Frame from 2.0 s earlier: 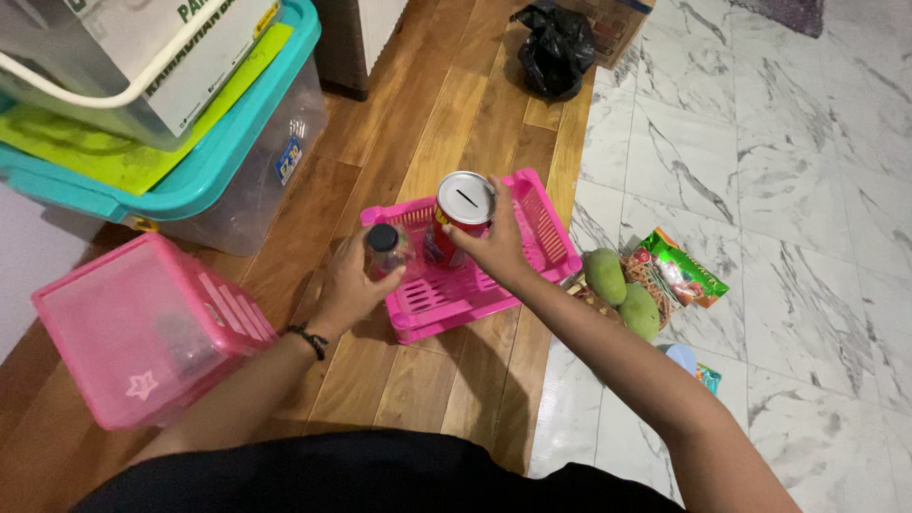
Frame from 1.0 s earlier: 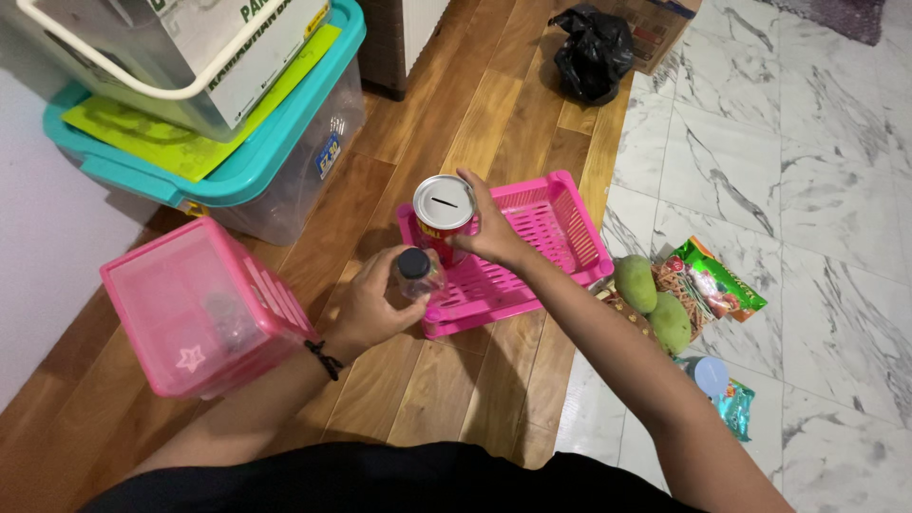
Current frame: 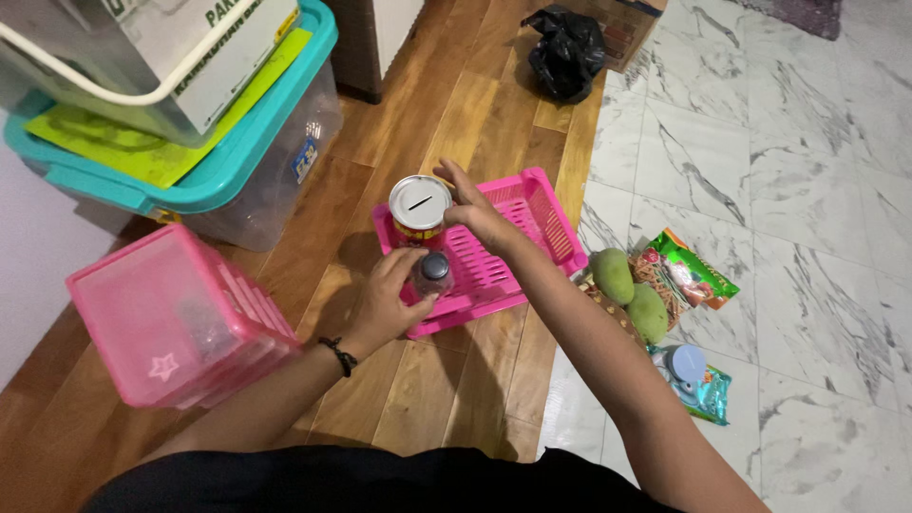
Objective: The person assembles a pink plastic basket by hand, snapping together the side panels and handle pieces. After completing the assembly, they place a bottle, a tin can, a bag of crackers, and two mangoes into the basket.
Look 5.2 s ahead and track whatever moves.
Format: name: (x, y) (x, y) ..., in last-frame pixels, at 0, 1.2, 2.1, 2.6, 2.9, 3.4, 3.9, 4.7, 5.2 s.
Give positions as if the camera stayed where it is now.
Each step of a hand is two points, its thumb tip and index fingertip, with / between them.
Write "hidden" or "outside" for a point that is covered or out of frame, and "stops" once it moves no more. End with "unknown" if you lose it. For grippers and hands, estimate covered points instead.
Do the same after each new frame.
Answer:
orange and green bag of vegetable crackers: (683, 275) (683, 275) (683, 275) (683, 275) (683, 275) (672, 281) (668, 283) (689, 222) (538, 228)
pink plastic basket: (482, 256) (482, 256) (482, 256) (482, 256) (482, 256) (482, 256) (482, 256) (484, 265) (484, 287)
left hand: (433, 296)/(425, 252) (409, 249)/(387, 200) (392, 267)/(369, 225) (510, 293)/(510, 255) (537, 311)/(557, 280) (523, 321)/(533, 285) (527, 324)/(533, 289) (515, 309)/(535, 287) (524, 337)/(532, 318)
right hand: (448, 218)/(443, 160) (467, 267)/(447, 227) (528, 249)/(506, 210) (641, 278)/(635, 250) (636, 334)/(642, 310) (701, 303)/(724, 300) (695, 294)/(721, 291) (730, 221)/(733, 222) (603, 202)/(599, 199)

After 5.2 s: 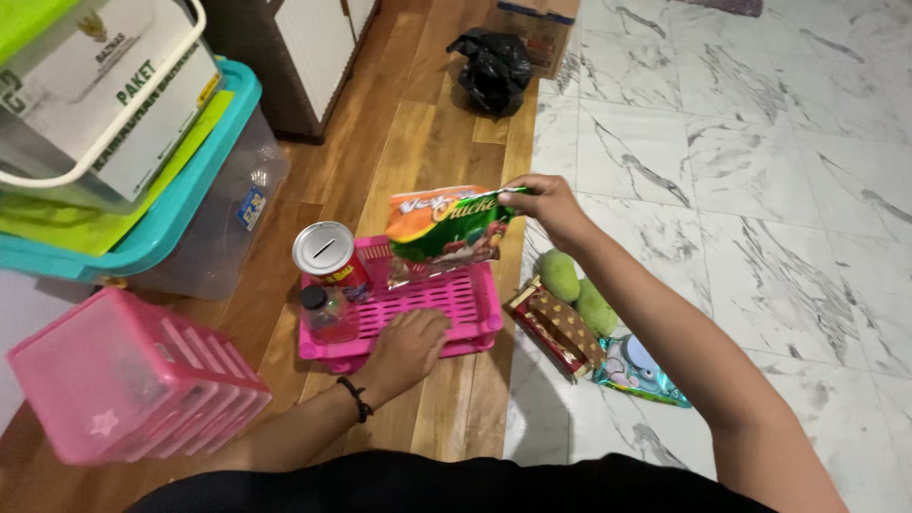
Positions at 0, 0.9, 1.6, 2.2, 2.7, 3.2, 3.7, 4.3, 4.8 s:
orange and green bag of vegetable crackers: (449, 232) (429, 249) (437, 235) (430, 229) (422, 209) (424, 204) (410, 187) stops
green mango: (594, 306) (594, 306) (594, 306) (594, 306) (594, 306) (594, 306) (594, 306) (602, 305) (613, 288)
left hand: (446, 339)/(450, 320) (395, 272)/(389, 237) (399, 238)/(398, 207) (420, 277)/(436, 242) (415, 275)/(436, 239) (444, 285)/(452, 242) (487, 334)/(485, 289) (494, 309)/(488, 288) (506, 311)/(489, 275)
right hand: (504, 198)/(502, 196) (471, 244)/(465, 228) (468, 217)/(470, 221) (465, 209)/(483, 219) (497, 219)/(511, 230) (582, 269)/(595, 269) (609, 311)/(628, 302) (582, 315)/(612, 309) (600, 292)/(615, 295)

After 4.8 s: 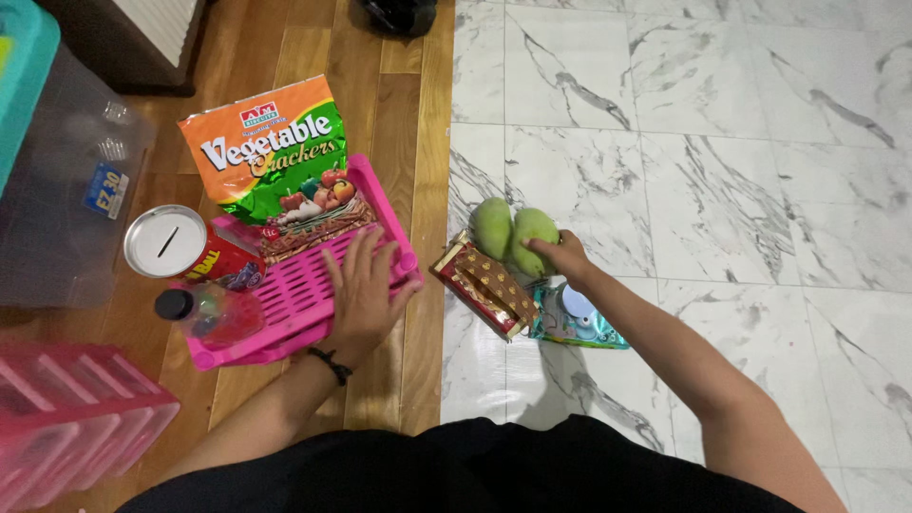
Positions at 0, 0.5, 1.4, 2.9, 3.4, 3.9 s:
green mango: (533, 241) (415, 356) (267, 341) hidden hidden hidden
pink plastic basket: (296, 265) (307, 260) (307, 260) (333, 225) (321, 220) (310, 227)
left hand: (416, 286)/(392, 248) (395, 374)/(388, 350) (335, 320)/(319, 308) (313, 327)/(302, 314) (319, 325)/(310, 318) (315, 329)/(305, 323)
right hand: (527, 241)/(546, 240) (450, 340)/(456, 324) (335, 300)/(343, 283) (319, 315)/(322, 289) (380, 290)/(374, 276) (501, 230)/(523, 210)

